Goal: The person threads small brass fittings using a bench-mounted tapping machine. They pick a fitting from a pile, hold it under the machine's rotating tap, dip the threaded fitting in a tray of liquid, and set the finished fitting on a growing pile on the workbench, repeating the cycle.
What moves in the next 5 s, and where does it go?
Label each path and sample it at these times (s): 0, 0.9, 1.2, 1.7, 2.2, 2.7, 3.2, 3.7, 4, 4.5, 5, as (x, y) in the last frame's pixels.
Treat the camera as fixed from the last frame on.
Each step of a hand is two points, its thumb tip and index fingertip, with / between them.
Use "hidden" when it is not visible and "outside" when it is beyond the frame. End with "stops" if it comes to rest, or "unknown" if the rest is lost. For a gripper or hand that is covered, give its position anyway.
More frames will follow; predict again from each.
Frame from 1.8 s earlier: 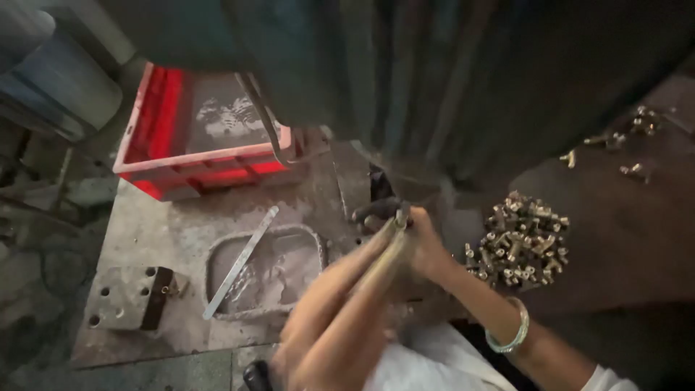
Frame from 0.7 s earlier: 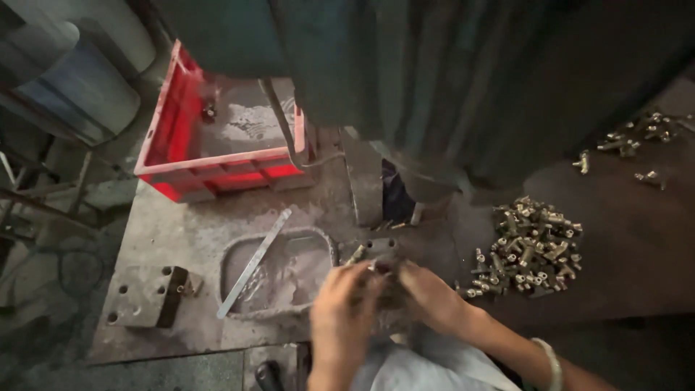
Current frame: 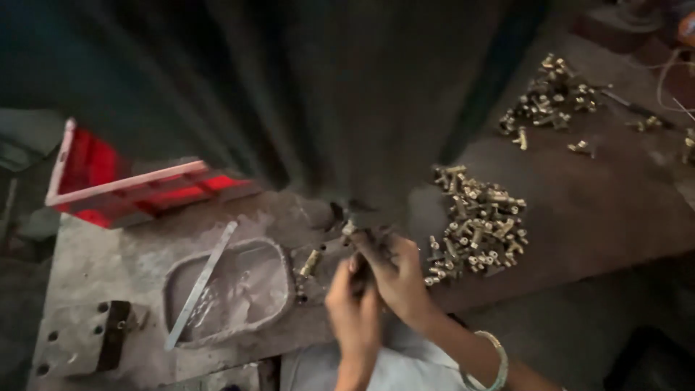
brass T-shaped fitting: (311, 263) (311, 263) (311, 263) (311, 263) (311, 263) (311, 263) (311, 263) (310, 274) (310, 280) (308, 269) (306, 259)
brass valve fitting: (350, 230) (352, 225) (359, 222) (356, 215) (341, 223) (343, 226) (343, 227) (343, 222) (346, 229) (342, 258) (321, 328)
brass valve fitting: hidden (371, 289) (348, 285) (311, 279) stops
small brass valve plug: hidden hidden (385, 258) (358, 272) (331, 287) (304, 302) (320, 294) hidden hidden hidden hidden
left hand: (375, 274)/(371, 263) (357, 302)/(353, 276) (338, 302)/(333, 266) (400, 285)/(401, 277) (261, 304)/(265, 288) (303, 315)/(298, 304) (327, 302)/(314, 293) (310, 276)/(300, 258) (313, 295)/(300, 272) (312, 280)/(313, 252) (306, 335)/(312, 318)
right hand: (358, 241)/(357, 252) (367, 234)/(353, 221) (367, 228)/(348, 218) (363, 232)/(355, 216) (354, 233)/(343, 223) (355, 235)/(345, 225) (356, 236)/(345, 228) (353, 234)/(343, 232) (356, 238)/(346, 234) (355, 268)/(343, 252) (392, 323)/(380, 316)

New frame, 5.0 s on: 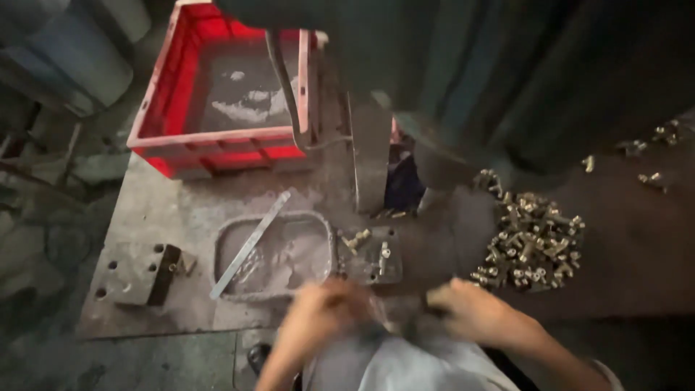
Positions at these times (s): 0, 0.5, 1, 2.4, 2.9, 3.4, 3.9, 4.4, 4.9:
brass T-shaped fitting: (354, 240) (354, 240) (354, 240) (354, 240) (354, 240) (354, 240) (354, 240) (354, 240) (365, 259)
brass valve fitting: (383, 256) (417, 225) (426, 217) (439, 214) (430, 218) (427, 216) (423, 213) (424, 212) (431, 208)
small brass valve plug: hidden hidden hidden (466, 269) (434, 273) (401, 277) (367, 281) (377, 273) hidden
left hand: (355, 315)/(363, 299) (412, 249)/(405, 229) (463, 281)/(464, 258) (394, 274)/(395, 256) (453, 284)/(453, 276) (316, 275)/(322, 264) (359, 300)/(357, 289) (371, 279)/(359, 273) (366, 259)/(366, 240)
right hand: (435, 323)/(423, 314) (413, 251)/(404, 239) (423, 239)/(414, 236) (444, 229)/(427, 218) (425, 229)/(414, 221) (427, 225)/(413, 211) (427, 230)/(414, 223) (424, 228)/(412, 215) (428, 226)/(416, 214)

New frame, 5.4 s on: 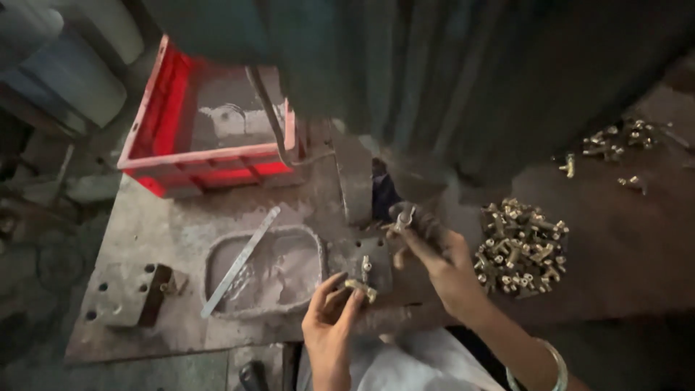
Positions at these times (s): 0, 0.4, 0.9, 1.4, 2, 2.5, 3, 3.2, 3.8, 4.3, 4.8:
brass T-shaped fitting: (362, 288) (376, 252) (343, 244) stops
brass valve fitting: (404, 218) (395, 219) (372, 258) (215, 105) hidden hidden hidden hidden hidden hidden hidden
brass valve fitting: (366, 266) (368, 266) (370, 265) (372, 264) (401, 220) (397, 238) (404, 222) (402, 220) (399, 212) (396, 218) (398, 222)
brass valve fitting: hidden hidden hidden hidden hidden hidden (421, 267) (384, 273) (359, 266) stops
small brass valve plug: hidden hidden hidden hidden hidden hidden hidden (415, 265) hidden hidden (321, 284)
left hand: (355, 292)/(343, 272) (350, 275)/(331, 234) (360, 271)/(357, 252) (328, 277)/(329, 256) (372, 245)/(371, 229) (477, 283)/(487, 257) (391, 294)/(397, 271) (377, 312)/(395, 284) (430, 287)/(428, 278) (297, 279)/(298, 270) (309, 293)/(310, 283)
right hand: (406, 229)/(394, 224) (404, 238)/(395, 227) (389, 283)/(389, 278) (399, 288)/(392, 280) (409, 241)/(405, 239) (403, 249)/(398, 245) (429, 235)/(413, 232) (419, 240)/(406, 227) (394, 232)/(387, 223) (399, 228)/(389, 222) (404, 233)/(392, 228)

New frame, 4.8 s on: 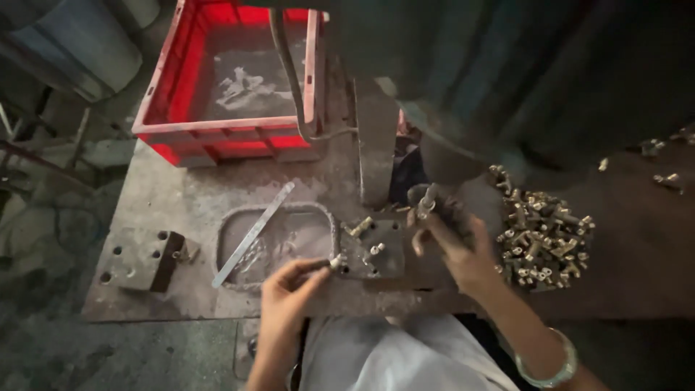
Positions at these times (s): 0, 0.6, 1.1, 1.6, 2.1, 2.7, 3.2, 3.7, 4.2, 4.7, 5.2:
brass T-shaped fitting: (358, 227) (358, 227) (365, 247) (370, 265) (401, 227) (367, 224) stops
brass valve fitting: (425, 205) (423, 203) (421, 197) (424, 201) (409, 219) (353, 267) hidden hidden hidden hidden hidden
brass valve fitting: (375, 252) (375, 252) (375, 252) (375, 252) (375, 252) (375, 252) (427, 213) (431, 205) (434, 201) (442, 197) (428, 205)
brass valve fitting: hidden hidden hidden hidden hidden hidden hidden hidden (435, 284) (411, 270) (384, 255)
small brass valve plug: (336, 263) (373, 260) hidden hidden hidden hidden hidden hidden hidden hidden hidden
left hand: (323, 272)/(324, 262) (370, 272)/(364, 266) (359, 232)/(357, 212) (365, 268)/(354, 246) (396, 256)/(409, 231) (322, 283)/(327, 272) (428, 230)/(416, 206) (472, 298)/(473, 278) (443, 291)/(440, 270) (382, 262)/(390, 249) (435, 278)/(440, 265)
right hand: (427, 217)/(414, 210) (426, 211)/(416, 205) (426, 209)/(417, 202) (427, 215)/(416, 202) (422, 247)/(413, 242) (429, 306)/(415, 287) (431, 235)/(422, 222) (437, 216)/(426, 207) (442, 216)/(430, 211) (446, 215)/(428, 208) (429, 218)/(418, 201)

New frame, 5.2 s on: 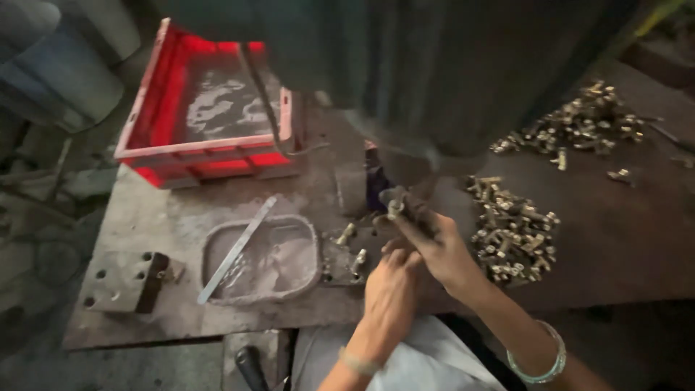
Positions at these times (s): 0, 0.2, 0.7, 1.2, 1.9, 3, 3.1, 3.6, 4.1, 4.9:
brass T-shaped fitting: (346, 234) (346, 234) (346, 234) (346, 234) (346, 231) (347, 261) (360, 230) (344, 238) stops
brass valve fitting: (394, 207) (396, 200) (394, 205) (388, 208) (389, 205) (392, 211) (394, 209) (377, 244) (191, 114) hidden
brass valve fitting: (359, 262) (359, 262) (359, 262) (359, 262) (359, 262) (359, 262) (359, 262) (359, 262) (365, 250) (398, 210)
small brass valve plug: hidden hidden (307, 272) (346, 279) hidden hidden hidden hidden hidden hidden
left hand: (415, 279)/(419, 266) (332, 274)/(332, 260) (295, 270)/(294, 259) (344, 293)/(337, 283) (344, 247)/(337, 226) (349, 266)/(333, 242) (350, 249)/(324, 215) (343, 252)/(343, 228) (295, 246)/(287, 222) (458, 292)/(466, 273)
right hand: (399, 220)/(388, 206) (404, 225)/(396, 210) (402, 216)/(390, 211) (397, 216)/(388, 211) (398, 217)/(386, 209) (397, 222)/(386, 210) (403, 223)/(393, 213) (389, 259)/(383, 259) (394, 269)/(384, 261) (407, 220)/(395, 213)

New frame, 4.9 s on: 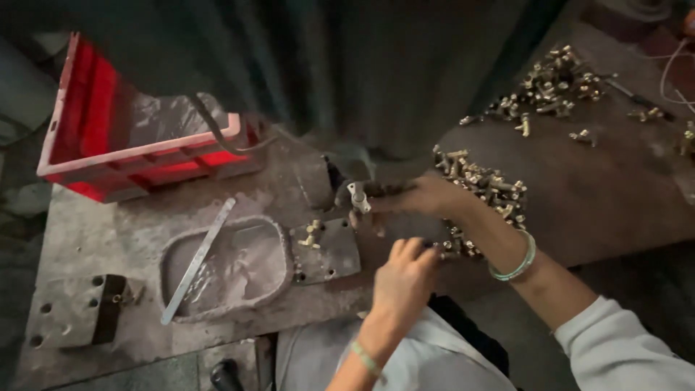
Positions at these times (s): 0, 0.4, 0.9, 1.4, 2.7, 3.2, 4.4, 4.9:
brass valve fitting: (358, 198) (368, 194) (372, 198) (372, 199) (358, 194) (341, 200) (349, 196) (351, 197)
brass valve fitting: hidden (409, 285) (412, 260) (415, 238) hidden hidden hidden hidden
brass valve fitting: hidden hidden hidden (434, 273) (326, 253) stops
left hand: (429, 272)/(436, 252) (414, 294)/(407, 283) (409, 252)/(408, 237) (426, 279)/(427, 266) (385, 284)/(394, 262) (261, 277)/(267, 264) (313, 257)/(303, 250) (317, 244)/(309, 232)

